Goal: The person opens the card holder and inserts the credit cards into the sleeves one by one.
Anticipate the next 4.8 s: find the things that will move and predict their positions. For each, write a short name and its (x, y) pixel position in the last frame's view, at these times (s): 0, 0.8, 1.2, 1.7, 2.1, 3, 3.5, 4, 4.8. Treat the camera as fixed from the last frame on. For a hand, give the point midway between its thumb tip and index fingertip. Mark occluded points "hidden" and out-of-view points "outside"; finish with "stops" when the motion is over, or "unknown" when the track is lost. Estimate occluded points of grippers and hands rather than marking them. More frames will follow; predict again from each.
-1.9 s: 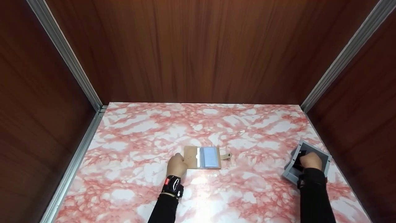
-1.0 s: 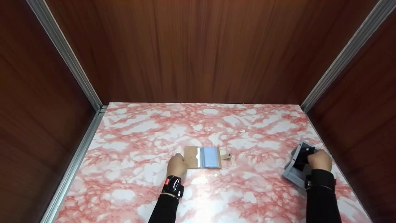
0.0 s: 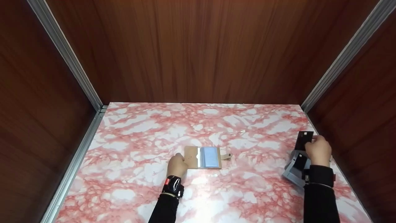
black credit card: (304, 141) (271, 134) (258, 135) (245, 136) (237, 139) (222, 144) (217, 146) (212, 148) (206, 150)
left hand: (186, 161) (187, 161) (187, 161) (187, 161) (187, 161) (187, 161) (189, 150) (197, 145) (202, 146)
right hand: (314, 138) (280, 130) (267, 131) (255, 133) (246, 136) (230, 141) (226, 143) (220, 145) (215, 147)

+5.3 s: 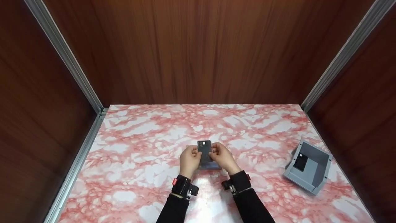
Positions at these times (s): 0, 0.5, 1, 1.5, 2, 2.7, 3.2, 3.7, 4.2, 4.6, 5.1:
black credit card: (205, 151) (204, 152) (202, 151) (199, 154) (198, 155) (199, 157) (199, 157) (201, 157) (203, 157) (207, 157) (209, 157)
left hand: (203, 148) (202, 148) (200, 148) (198, 150) (197, 151) (197, 153) (198, 153) (200, 153) (203, 154) (205, 155) (207, 155)
right hand: (213, 149) (214, 148) (217, 147) (220, 149) (222, 153) stops

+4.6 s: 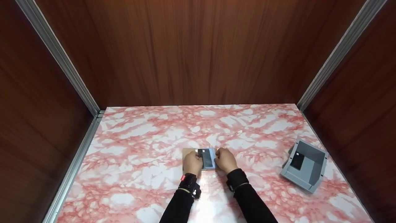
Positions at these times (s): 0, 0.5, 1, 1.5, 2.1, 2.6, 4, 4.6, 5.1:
left hand: (203, 155) (204, 156) (206, 156) (205, 156) (204, 156) (201, 154) (187, 154) stops

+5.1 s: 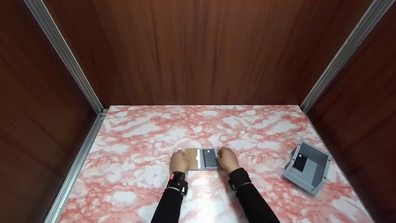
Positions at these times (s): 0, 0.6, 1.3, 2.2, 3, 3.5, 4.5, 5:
black credit card: (210, 158) (210, 158) (210, 158) (210, 158) (210, 158) (209, 157) (202, 158) (195, 159)
right hand: (221, 153) (220, 147) (217, 146) (216, 148) (217, 147) (215, 143) (204, 143) (201, 146)

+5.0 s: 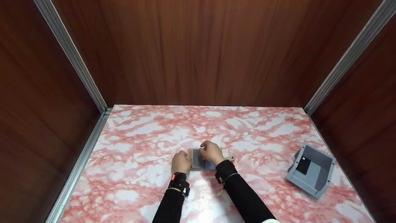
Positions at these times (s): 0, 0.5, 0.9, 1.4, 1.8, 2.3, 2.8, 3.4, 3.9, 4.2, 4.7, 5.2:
right hand: (204, 146) (204, 148) (204, 148) (209, 147) (214, 145) (231, 143) (250, 140) (275, 138) (295, 140) (305, 144) (314, 151) (315, 156)

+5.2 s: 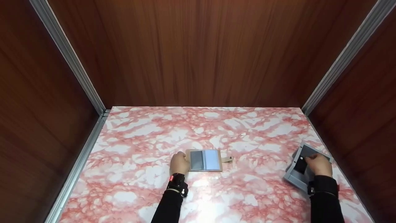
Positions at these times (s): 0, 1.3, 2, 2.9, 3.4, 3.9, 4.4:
black credit card: (301, 165) (299, 164) (299, 164) (300, 163) (300, 161) (300, 159) (305, 157)
right hand: (313, 155) (306, 160) (307, 158) (309, 156) (308, 157) (307, 161) (315, 158)

